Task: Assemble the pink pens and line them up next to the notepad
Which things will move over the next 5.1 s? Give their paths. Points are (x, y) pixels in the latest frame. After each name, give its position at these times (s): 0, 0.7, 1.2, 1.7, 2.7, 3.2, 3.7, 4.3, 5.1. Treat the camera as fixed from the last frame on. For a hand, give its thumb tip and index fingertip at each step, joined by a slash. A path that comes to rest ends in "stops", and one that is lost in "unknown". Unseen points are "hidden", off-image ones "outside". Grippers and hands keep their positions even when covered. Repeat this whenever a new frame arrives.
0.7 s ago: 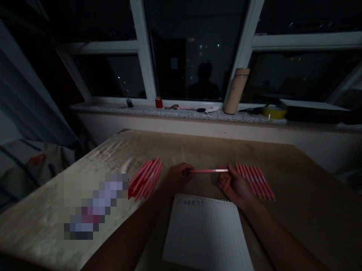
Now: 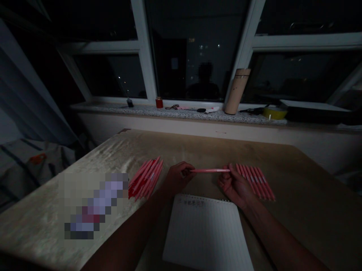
pink pen: (210, 171) (212, 171) (224, 186) (225, 187) (222, 191) (230, 178) (227, 194) stops
left hand: (196, 174)/(194, 172) (197, 176)/(196, 175) (201, 200)/(201, 191) (199, 201)/(202, 198) (198, 201)/(202, 199) (200, 197)/(200, 197) (204, 198)/(199, 195) stops
right hand: (229, 165)/(226, 169) (234, 164)/(226, 168) (218, 181)/(214, 180) (210, 193)/(218, 196) (209, 196)/(217, 199) (212, 181)/(219, 184) (210, 194)/(219, 199) stops

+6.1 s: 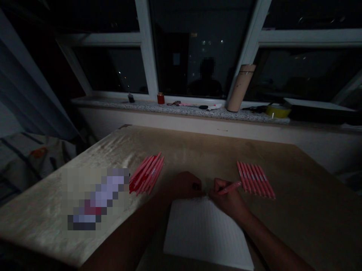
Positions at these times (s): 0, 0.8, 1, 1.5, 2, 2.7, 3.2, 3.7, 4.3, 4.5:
pink pen: (226, 190) (226, 190) (226, 189) (227, 188) (233, 186) (217, 172) (210, 174) (205, 170) (218, 174) (228, 176)
left hand: (205, 195)/(198, 193) (205, 195)/(198, 193) (205, 195)/(198, 193) (205, 195)/(199, 193) (208, 188)/(207, 189) (199, 174)/(198, 178) (191, 164)/(192, 169) (195, 163)/(196, 168) (203, 171)/(206, 173) (206, 188)/(206, 186)
right hand: (212, 192)/(220, 197) (212, 192)/(220, 197) (211, 190)/(219, 195) (211, 190)/(220, 195) (212, 182)/(222, 189) (237, 166)/(229, 170) (225, 180)/(217, 177) (215, 187)/(214, 181) (222, 178)/(223, 179) unknown

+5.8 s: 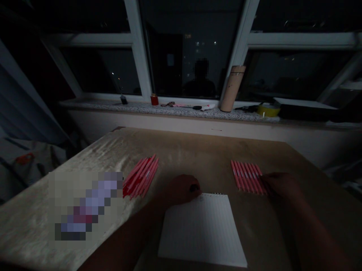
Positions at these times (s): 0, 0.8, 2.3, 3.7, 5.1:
pink pen: hidden hidden (150, 177) (196, 166) (202, 170)
left hand: (200, 192)/(198, 192) (198, 193)/(195, 191) (152, 171)/(149, 167) (198, 174)/(197, 174) (189, 174)/(189, 172)
right hand: (262, 176)/(264, 180) (216, 181)/(213, 182) (208, 188)/(210, 195) (205, 184)/(203, 184) (218, 171)/(214, 167)

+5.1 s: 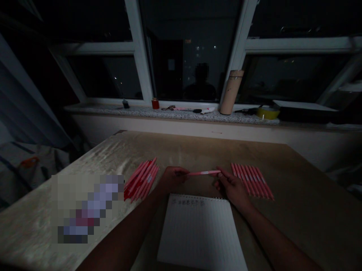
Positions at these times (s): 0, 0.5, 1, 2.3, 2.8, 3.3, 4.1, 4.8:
right hand: (219, 173)/(215, 169) (221, 173)/(216, 169) (226, 170)/(219, 171) (227, 171)/(225, 171) (227, 171)/(225, 170) (226, 172)/(224, 171) (228, 170)/(226, 172) (223, 173)/(222, 174)

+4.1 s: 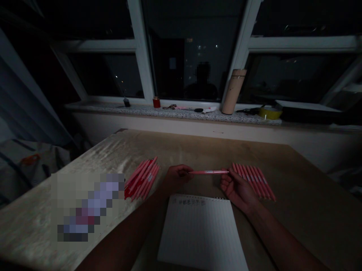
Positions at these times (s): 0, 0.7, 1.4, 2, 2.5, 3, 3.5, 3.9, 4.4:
left hand: (193, 176)/(192, 173) (194, 173)/(192, 174) (193, 172)/(189, 180) (191, 169)/(185, 179) (191, 170)/(188, 178) (190, 169)/(186, 177) (187, 166)/(183, 179) (188, 169)/(185, 177) (187, 169)/(187, 177)
right hand: (229, 170)/(227, 172) (224, 173)/(223, 174) (222, 175)/(221, 176) (221, 176)/(220, 176) (221, 175)/(221, 176) (218, 175)/(216, 174) stops

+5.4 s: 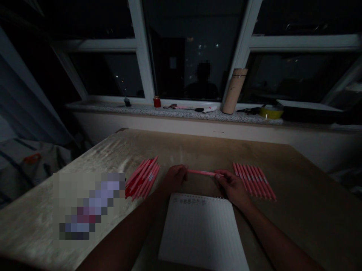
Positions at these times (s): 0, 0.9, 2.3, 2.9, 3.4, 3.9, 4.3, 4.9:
left hand: (186, 166)/(186, 179) (188, 167)/(187, 175) (186, 165)/(185, 175) (192, 169)/(189, 176) (193, 170)/(189, 182) (193, 170)/(189, 182) (194, 175)/(190, 179) (189, 169)/(186, 174)
right hand: (217, 176)/(215, 174) (217, 176)/(215, 174) (217, 176)/(216, 175) (212, 183)/(205, 178) (209, 184)/(204, 180) (211, 184)/(207, 184) (211, 183)/(208, 184) (213, 183)/(210, 184)

